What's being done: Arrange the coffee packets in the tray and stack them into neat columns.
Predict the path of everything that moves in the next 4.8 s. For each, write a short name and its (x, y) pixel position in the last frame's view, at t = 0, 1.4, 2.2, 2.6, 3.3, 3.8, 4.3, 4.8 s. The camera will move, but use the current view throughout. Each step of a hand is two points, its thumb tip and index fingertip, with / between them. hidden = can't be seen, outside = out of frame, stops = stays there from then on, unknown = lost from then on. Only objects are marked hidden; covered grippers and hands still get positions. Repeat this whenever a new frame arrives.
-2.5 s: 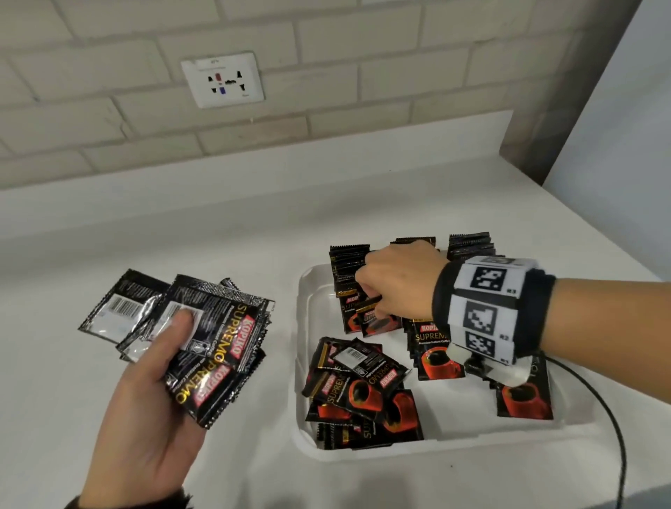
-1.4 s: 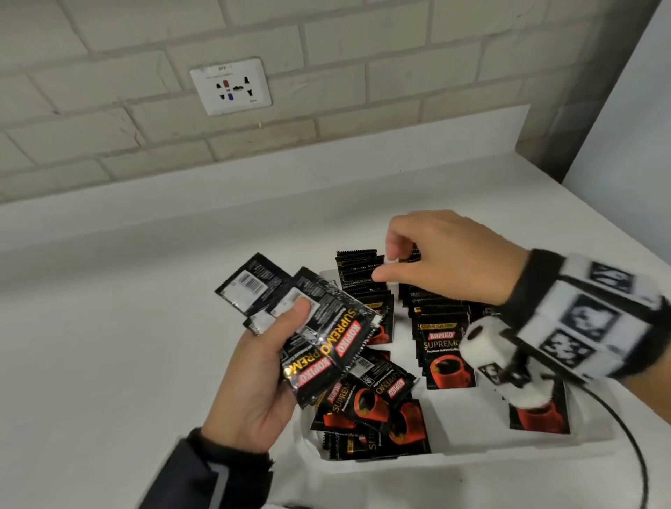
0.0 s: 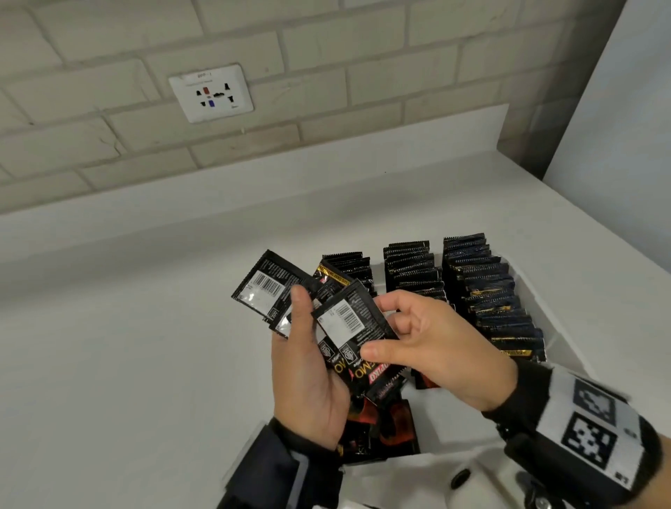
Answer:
bunch of black coffee packets: (304, 304) (368, 401) (302, 313) (308, 348) (319, 351) (231, 326) (241, 330) (245, 334)
black Kopiko coffee packets: (359, 334) (398, 318) (340, 269) (347, 276) (357, 286) (358, 322) (356, 326) (354, 334)
left hand: (300, 285)/(319, 272) (396, 331)/(407, 332) (335, 282)/(327, 265) (340, 297)/(340, 284) (363, 314)/(344, 294) (261, 295)/(242, 276) (270, 301)/(253, 279) (273, 304)/(261, 281)
right hand: (358, 352)/(354, 309) (450, 289)/(414, 304) (337, 245)/(328, 224) (344, 250)/(334, 226) (347, 290)/(355, 266) (353, 306)/(351, 296) (351, 316)/(334, 288) (342, 325)/(334, 313)

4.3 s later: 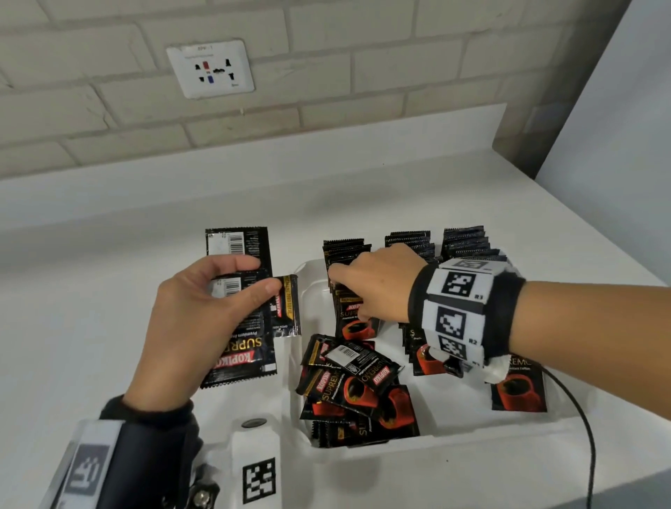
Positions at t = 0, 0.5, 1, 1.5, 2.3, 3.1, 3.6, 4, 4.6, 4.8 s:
bunch of black coffee packets: (246, 310) (251, 313) (256, 319) (296, 296) (366, 276) (399, 317) (406, 343) (370, 274) (257, 290) (244, 289)
black Kopiko coffee packets: hidden hidden hidden hidden (458, 260) (440, 259) (450, 286) (420, 282) (366, 284) (362, 305)
left hand: (277, 281)/(260, 258) (280, 283)/(268, 260) (286, 291)/(277, 267) (296, 291)/(304, 249) (368, 292)/(343, 225) (410, 318)/(362, 224) (438, 290)/(450, 303) (412, 293)/(419, 297) (271, 262)/(269, 256) (253, 262)/(253, 254)
right hand: (352, 302)/(335, 274) (343, 310)/(334, 299) (339, 320)/(331, 290) (338, 252)/(340, 240) (468, 258)/(460, 227) (452, 253)/(433, 235) (453, 296)/(447, 255) (447, 256)/(442, 187) (364, 275)/(361, 258) (357, 291)/(347, 277)

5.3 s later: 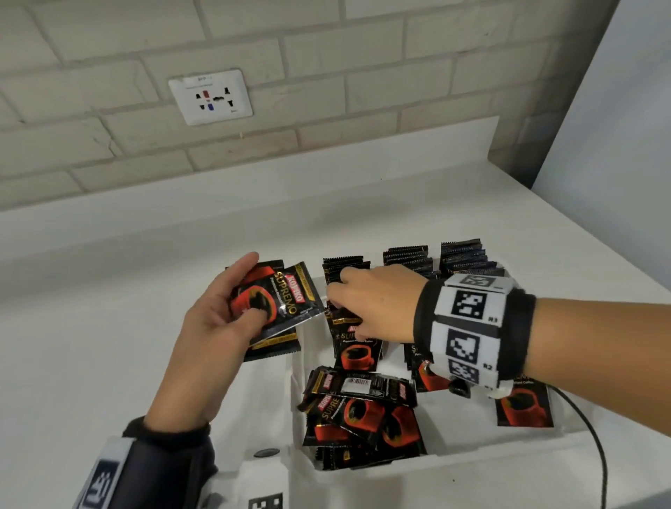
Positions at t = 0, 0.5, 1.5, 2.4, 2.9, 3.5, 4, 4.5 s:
bunch of black coffee packets: (270, 306) (336, 290) (385, 291) (309, 277) (334, 310) (362, 342) (360, 335) (361, 342)
black Kopiko coffee packets: (356, 338) (371, 345) (371, 345) (371, 345) (371, 345) hidden hidden hidden
black Kopiko coffee packet: (285, 299) (376, 289) (483, 248) (455, 359) (443, 358) (463, 416) (451, 403) (451, 403)
left hand: (266, 309)/(266, 252) (363, 308)/(307, 225) (370, 270)/(369, 242) (308, 288)/(292, 235) (332, 309)/(333, 262) (358, 327)/(361, 313) (362, 329)/(367, 285) (367, 338)/(338, 277)
right hand: (345, 320)/(329, 293) (371, 291)/(359, 248) (486, 278)/(470, 254) (441, 342)/(430, 325) (438, 340)/(426, 319) (429, 403)/(415, 392) (368, 369)/(351, 359) (362, 326)/(364, 304)

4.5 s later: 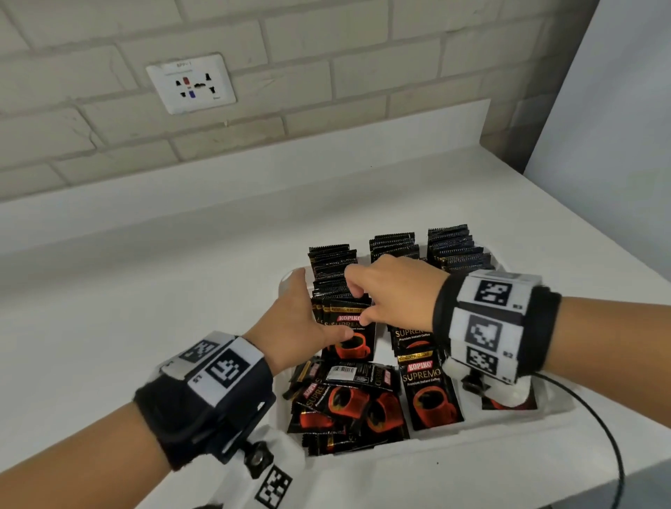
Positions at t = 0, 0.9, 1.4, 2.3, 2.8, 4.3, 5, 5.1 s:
black Kopiko coffee packet: (428, 388) (428, 388) (429, 392) (412, 337) (415, 340) (424, 351) stops
black Kopiko coffee packet: hidden hidden hidden (359, 373) (348, 332) stops
bunch of loose black coffee packets: (341, 394) (341, 394) (341, 394) (341, 394) (341, 394) (356, 399) stops
left hand: (352, 326)/(324, 266) (339, 328)/(328, 297) (345, 326)/(331, 262) (376, 413)/(368, 331) (345, 304)/(338, 296) (356, 475)/(371, 355) (344, 446)/(374, 363) (341, 442)/(374, 367)
right hand: (347, 315)/(349, 292) (328, 296)/(343, 250) (439, 382)/(419, 413) (415, 353)/(405, 366) (418, 352)/(398, 363) (407, 407)/(379, 401) (412, 486)/(405, 435) (400, 477)/(401, 437)

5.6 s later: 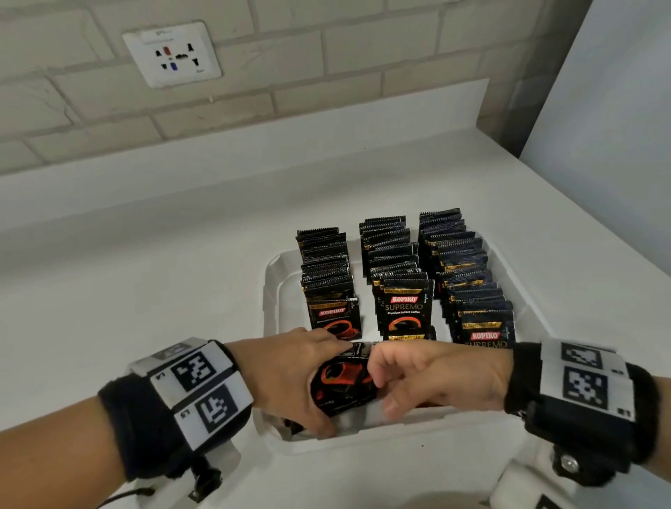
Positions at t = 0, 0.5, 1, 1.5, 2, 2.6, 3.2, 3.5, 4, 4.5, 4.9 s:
black Kopiko coffee packet: (409, 339) (409, 339) (409, 339) (409, 339) (409, 339) (422, 383) (419, 378) stops
bunch of loose black coffee packets: (342, 378) (344, 375) (338, 346) (221, 297) (249, 362) (239, 366) (249, 341) (307, 286) (341, 273) (334, 255) (348, 283)
black Kopiko coffee packets: hidden hidden hidden hidden hidden hidden hidden hidden (398, 280) (387, 275) (427, 244)
left hand: (344, 426)/(368, 350) (333, 383)/(367, 333) (322, 372)/(363, 343) (229, 320)/(232, 365) (268, 361)/(269, 351) (282, 386)/(263, 373) (303, 394)/(299, 337) (343, 303)/(343, 273) (369, 297)/(379, 281) (370, 294)/(367, 269) (362, 306)/(368, 285)
right hand: (383, 426)/(370, 389) (392, 413)/(391, 405) (466, 360)/(440, 362) (470, 419)/(428, 409) (442, 352)/(414, 359) (408, 366)/(384, 354) (345, 324)/(340, 312) (334, 316)/(346, 270) (386, 298)/(378, 268) (372, 281)/(369, 264) (431, 251)/(431, 227)

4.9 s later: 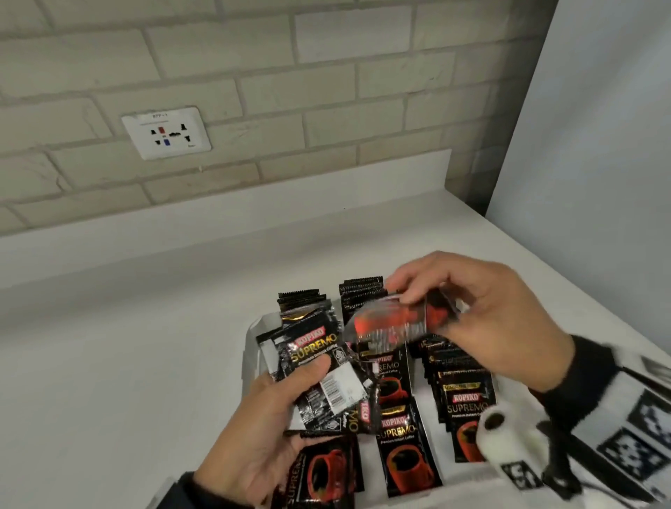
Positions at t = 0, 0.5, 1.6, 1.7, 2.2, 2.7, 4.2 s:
bunch of loose black coffee packets: (318, 369) (324, 368) (295, 358) (297, 359) (245, 340) (140, 354) (218, 349)
black Kopiko coffee packets: (396, 318) (386, 351) (348, 339) (353, 346) (320, 321) (311, 393) (320, 397)
left hand: (340, 377)/(346, 352) (396, 389)/(372, 349) (343, 398)/(346, 341) (356, 395)/(347, 342) (281, 365)/(289, 319) (167, 361)/(180, 339) (252, 366)/(252, 329)
right hand: (401, 324)/(399, 302) (391, 349)/(377, 331) (393, 327)/(343, 315) (387, 338)/(336, 337) (319, 305)/(294, 254) (317, 366)/(312, 372) (329, 331)/(325, 337)

